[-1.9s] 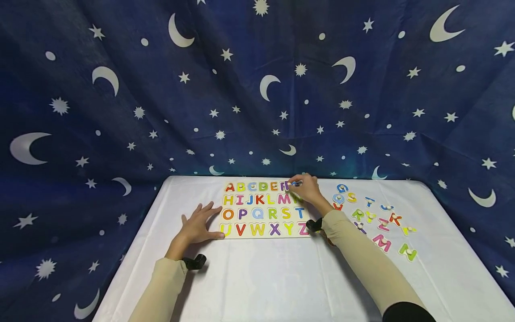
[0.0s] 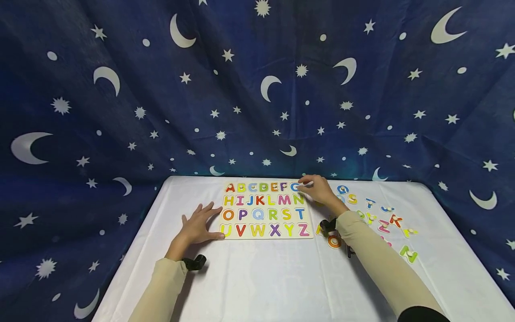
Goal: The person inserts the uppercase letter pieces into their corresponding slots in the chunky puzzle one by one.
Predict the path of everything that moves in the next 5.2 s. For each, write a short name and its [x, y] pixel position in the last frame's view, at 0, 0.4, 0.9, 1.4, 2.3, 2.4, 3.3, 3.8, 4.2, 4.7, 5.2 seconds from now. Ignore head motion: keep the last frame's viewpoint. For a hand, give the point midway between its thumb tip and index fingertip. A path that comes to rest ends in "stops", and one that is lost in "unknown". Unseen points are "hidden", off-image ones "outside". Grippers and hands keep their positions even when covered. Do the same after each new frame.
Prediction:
blue letter G piece: [343, 190] [343, 190] [343, 190] [343, 190] [341, 188] [341, 188] [305, 184] [294, 187] stops
right hand: [301, 186] [320, 188] [343, 189] [351, 188] [346, 189] [345, 188] [308, 183] [297, 187] stops

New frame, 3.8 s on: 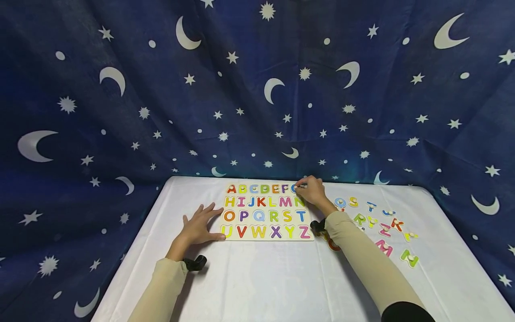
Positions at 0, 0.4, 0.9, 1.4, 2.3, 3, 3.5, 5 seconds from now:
right hand: [298, 189] [298, 189] [298, 188] [298, 188] [336, 189] [362, 199] [366, 204] [326, 233]

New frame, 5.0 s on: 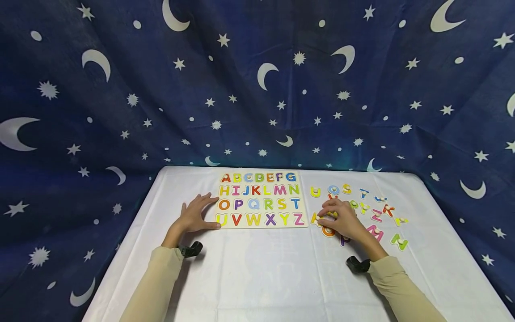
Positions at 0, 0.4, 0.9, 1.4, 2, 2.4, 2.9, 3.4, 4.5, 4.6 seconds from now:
yellow letter H piece: [316, 219] [316, 219] [299, 199] [258, 183] [224, 188] stops
right hand: [320, 221] [319, 220] [302, 201] [259, 184] [227, 189] [224, 190] [224, 191] [227, 186] [335, 180] [347, 183]

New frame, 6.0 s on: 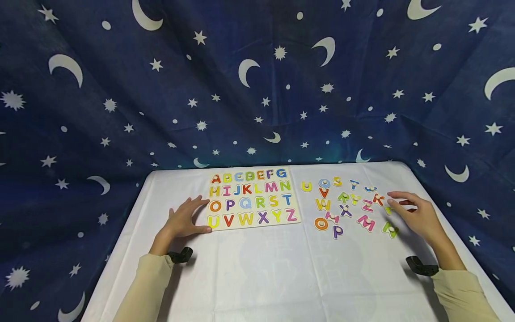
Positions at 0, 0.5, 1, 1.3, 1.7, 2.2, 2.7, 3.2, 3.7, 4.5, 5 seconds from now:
pink letter I piece: [332, 217] [332, 217] [331, 216] [331, 216] [328, 211] [283, 190] [239, 190] [226, 190] stops
right hand: [393, 198] [358, 208] [335, 218] [334, 219] [332, 213] [285, 194] [240, 190] [227, 190] [225, 192] [226, 191] [237, 183]

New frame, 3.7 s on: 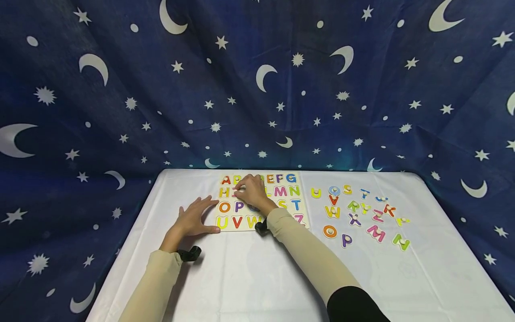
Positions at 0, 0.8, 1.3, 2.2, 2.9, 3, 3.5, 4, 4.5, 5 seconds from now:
blue letter J piece: [381, 199] [381, 199] [381, 199] [381, 199] [381, 199] [381, 199] [381, 199] [380, 198] [367, 188] [341, 178]
right hand: [235, 193] [236, 193] [248, 185] [342, 181] [390, 200] [391, 201] [389, 202] [388, 201] [375, 186] [345, 177]

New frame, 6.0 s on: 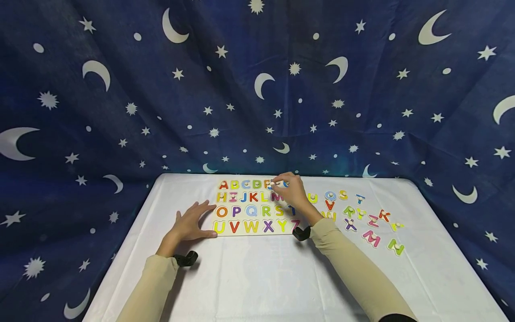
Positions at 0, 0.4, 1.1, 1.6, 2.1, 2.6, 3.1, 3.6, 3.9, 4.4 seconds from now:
blue letter J piece: [271, 184] [253, 191] [243, 197] stops
right hand: [273, 185] [256, 191] [245, 197] [245, 197] [245, 198] [245, 198] [259, 190] [314, 185] [348, 190] [381, 208]

